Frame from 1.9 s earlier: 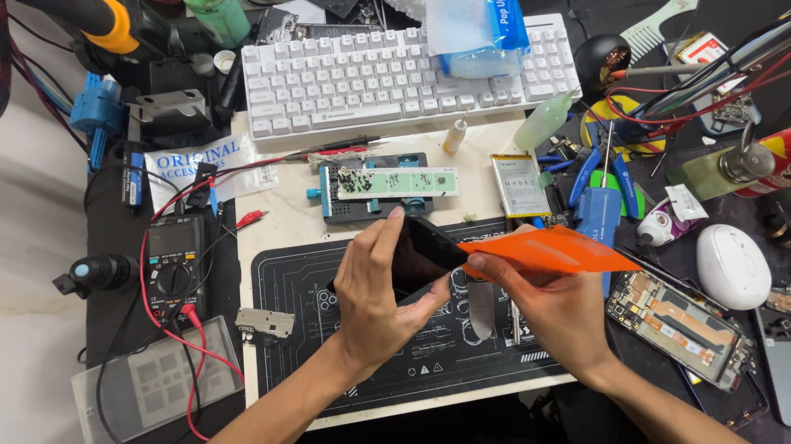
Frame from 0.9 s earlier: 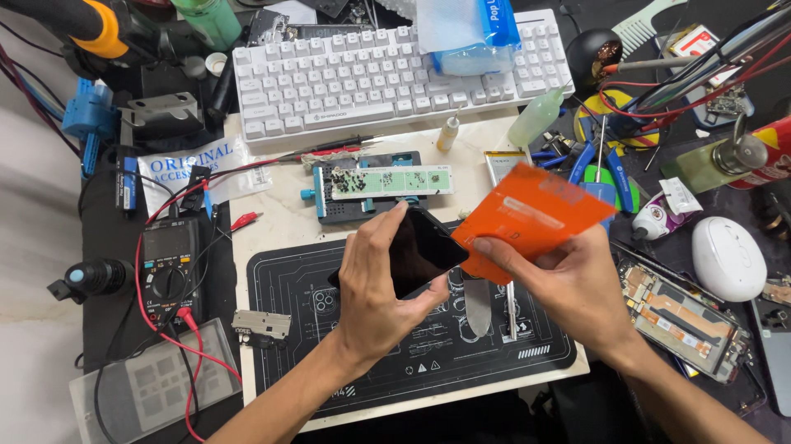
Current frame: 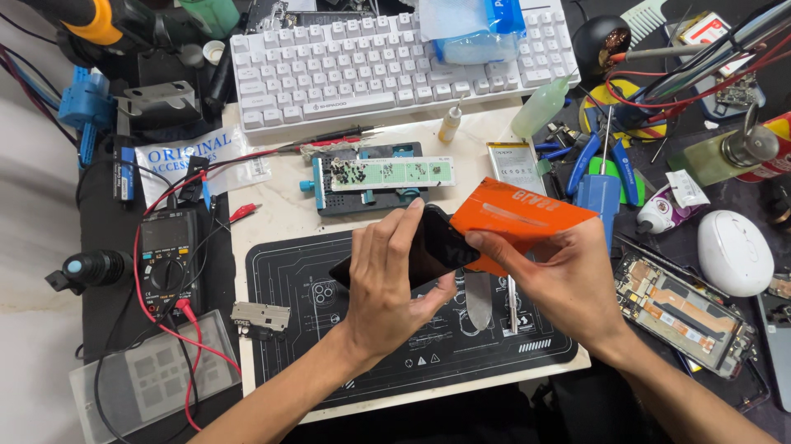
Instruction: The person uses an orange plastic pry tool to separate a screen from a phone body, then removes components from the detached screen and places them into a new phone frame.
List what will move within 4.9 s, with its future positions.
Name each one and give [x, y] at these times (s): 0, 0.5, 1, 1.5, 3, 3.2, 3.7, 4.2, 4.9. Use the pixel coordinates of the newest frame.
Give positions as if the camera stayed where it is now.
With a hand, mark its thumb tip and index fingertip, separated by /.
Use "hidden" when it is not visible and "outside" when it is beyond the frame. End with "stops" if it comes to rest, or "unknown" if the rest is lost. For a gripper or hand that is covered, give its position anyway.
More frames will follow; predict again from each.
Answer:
orange plastic pry sheet: [519, 220] [520, 228] [520, 230] [526, 258] [534, 261] [526, 265] [416, 175] [456, 190] [445, 191]
phone with black screen: [430, 250] [428, 250] [428, 252] [420, 268] [444, 276] [453, 278] [417, 251] [433, 257] [434, 260]
left hand: [452, 270]/[416, 206] [451, 271]/[403, 208] [453, 272]/[405, 211] [461, 280]/[393, 231] [479, 287]/[432, 251] [478, 287]/[438, 248] [455, 261]/[384, 212] [463, 276]/[406, 220] [467, 286]/[409, 221]
right hand: [474, 240]/[471, 216] [478, 236]/[477, 215] [474, 239]/[470, 222] [472, 257]/[473, 240] [483, 261]/[463, 232] [500, 268]/[467, 235] [465, 239]/[464, 220] [504, 253]/[494, 238] [473, 254]/[475, 229]

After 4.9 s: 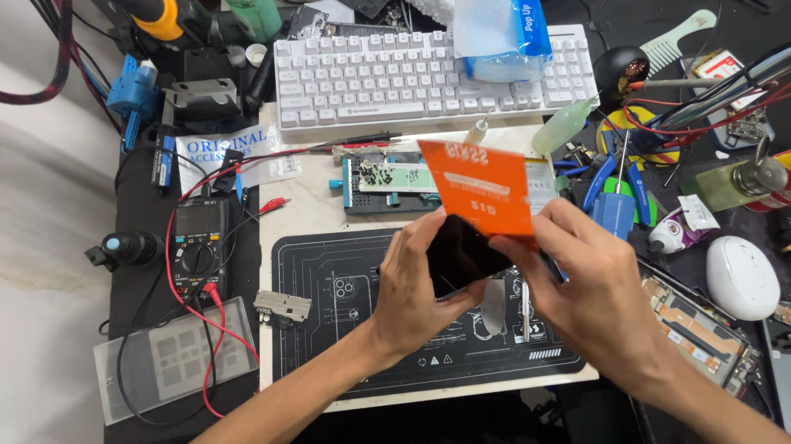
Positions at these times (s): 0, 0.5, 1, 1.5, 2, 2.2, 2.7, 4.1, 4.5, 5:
orange plastic pry sheet: [480, 189] [489, 230] [507, 238] [474, 220] [464, 207] [459, 204] [423, 233] [409, 257] [417, 251] [422, 257]
phone with black screen: [461, 257] [462, 261] [462, 262] [454, 259] [453, 258] [453, 256] [431, 271] [408, 284] stops
left hand: [488, 285]/[442, 216] [492, 290]/[450, 220] [489, 287]/[448, 225] [486, 281]/[436, 218] [490, 281]/[437, 220] [489, 281]/[436, 218] [432, 249]/[388, 193] [372, 274]/[371, 263] [360, 274]/[357, 268] [362, 279]/[361, 268]
right hand: [503, 249]/[506, 226] [529, 269]/[513, 240] [522, 283]/[506, 241] [482, 240]/[504, 229] [502, 243]/[471, 205] [489, 237]/[496, 220] [471, 264]/[470, 235] [478, 263]/[480, 258] [470, 286]/[469, 256] [473, 281]/[468, 263]

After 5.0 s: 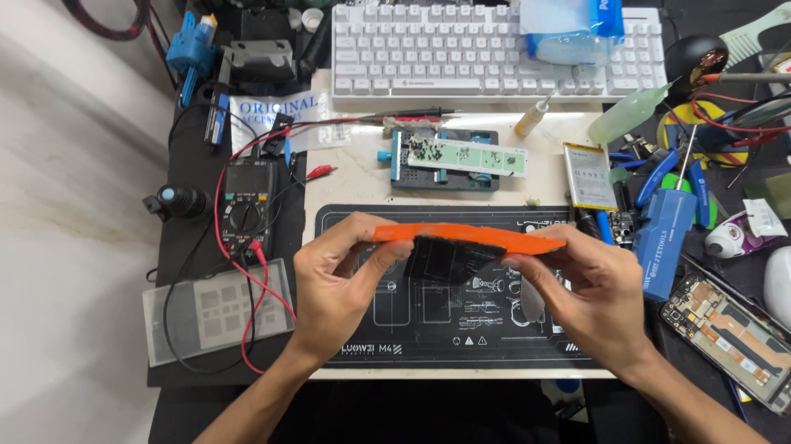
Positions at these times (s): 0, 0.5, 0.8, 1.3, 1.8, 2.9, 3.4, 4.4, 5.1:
orange plastic pry sheet: [467, 234] [462, 235] [461, 235] [462, 233] [463, 234] [450, 397] [531, 328] [481, 303] [480, 297]
phone with black screen: [451, 260] [450, 260] [451, 258] [450, 256] [451, 257] [448, 296] [452, 246] [391, 266] [388, 257]
left hand: [406, 250]/[406, 239] [407, 255]/[406, 245] [409, 253]/[408, 243] [407, 253]/[408, 240] [406, 254]/[407, 242] [458, 271]/[377, 203] [433, 231]/[403, 172] [322, 228]/[397, 226] [285, 218]/[362, 171]
right hand: [515, 264]/[512, 245] [515, 261]/[514, 245] [520, 260]/[517, 246] [512, 264]/[513, 251] [508, 266]/[507, 251] [488, 364]/[505, 362] [502, 308]/[525, 303] [492, 263]/[484, 264] [461, 275]/[455, 275]

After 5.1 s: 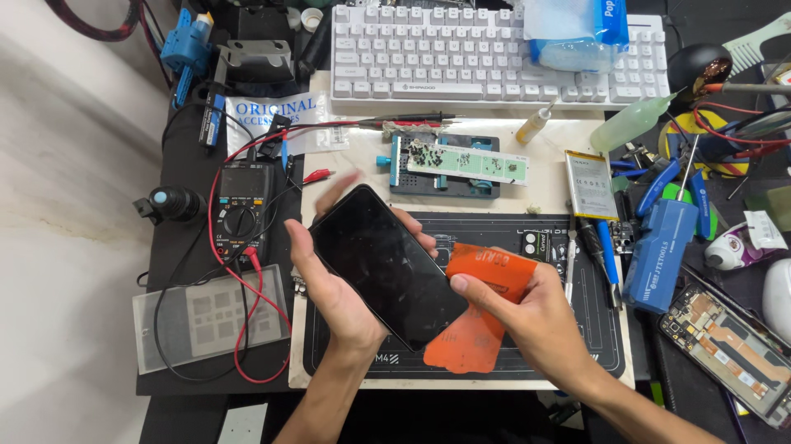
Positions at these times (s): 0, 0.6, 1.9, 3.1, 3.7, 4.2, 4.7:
orange plastic pry sheet: [480, 308] [489, 308] [432, 225] [507, 206] [497, 195] [546, 161] [557, 158]
phone with black screen: [387, 268] [413, 276] [383, 255] [454, 248] [455, 247] [459, 239] [447, 236]
left hand: [282, 226]/[362, 178] [330, 216]/[410, 192] [291, 235]/[341, 187] [432, 286]/[427, 202] [441, 287]/[415, 202] [456, 281]/[408, 206] [436, 279]/[396, 208]
right hand: [461, 286]/[455, 284] [462, 280]/[457, 281] [423, 348]/[451, 250] [557, 267]/[618, 145] [558, 225]/[547, 223] [580, 214]/[573, 206] [559, 228]/[559, 201]

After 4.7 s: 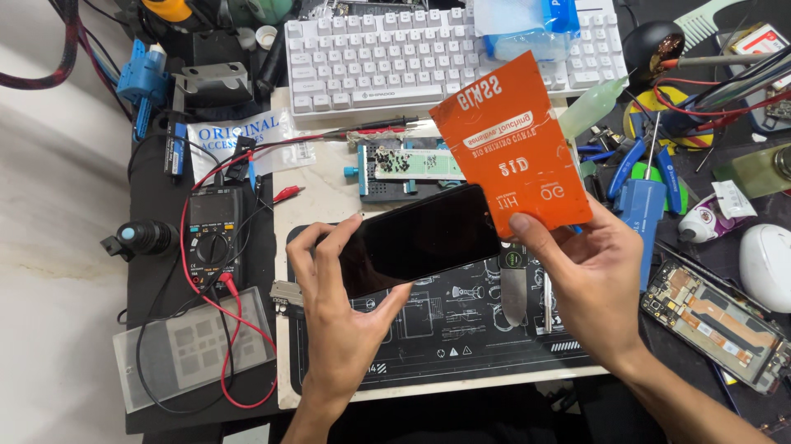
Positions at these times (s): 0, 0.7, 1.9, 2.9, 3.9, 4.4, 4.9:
orange plastic pry sheet: [510, 154] [490, 172] [522, 205] [500, 246] [504, 256] [502, 257] [483, 271]
phone with black screen: [414, 242] [407, 252] [406, 236] [399, 249] stops
left hand: [408, 286]/[358, 220] [396, 290]/[355, 219] [449, 264]/[351, 206] [385, 269]/[414, 233] [386, 272]/[416, 235] [392, 273]/[416, 238] [395, 274]/[419, 241]
right hand: [519, 223]/[518, 197] [505, 250]/[505, 218] [468, 249]/[465, 223] [439, 268]/[441, 247] [440, 279]/[445, 262] [438, 279]/[447, 262] [433, 291]/[436, 276]

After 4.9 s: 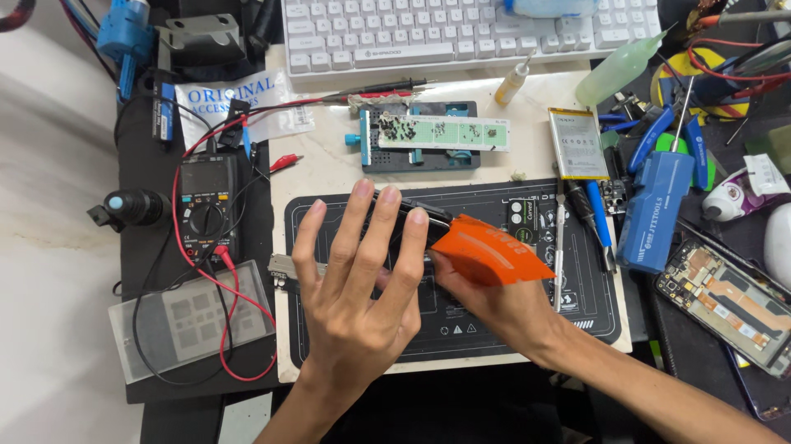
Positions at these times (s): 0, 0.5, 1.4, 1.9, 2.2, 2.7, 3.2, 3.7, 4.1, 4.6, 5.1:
orange plastic pry sheet: [491, 250] [475, 255] [528, 247] [616, 184] [609, 197] [665, 217] [658, 219] [594, 247] [618, 273] [566, 302] [545, 298]
phone with black screen: [403, 228] [407, 228] [403, 224] [449, 245] [459, 247] [473, 248] [471, 252] [446, 239] [476, 239] [479, 244] [478, 246]
left hand: [395, 252]/[421, 217] [400, 256]/[424, 221] [413, 251]/[418, 211] [482, 298]/[471, 272] [449, 286]/[464, 258] [433, 284]/[462, 262] [431, 289]/[460, 269] [406, 242]/[431, 209] [483, 287]/[514, 242] [485, 282]/[513, 247] [498, 289]/[518, 254]
right hand: [436, 270]/[439, 254] [429, 271]/[434, 253] [466, 266]/[459, 245] [525, 263]/[516, 247] [529, 265]/[526, 254] [547, 225]/[537, 215] [536, 227]/[523, 215] [496, 257]/[494, 242] [518, 278]/[523, 262] [495, 295]/[499, 283] [486, 299]/[489, 277]

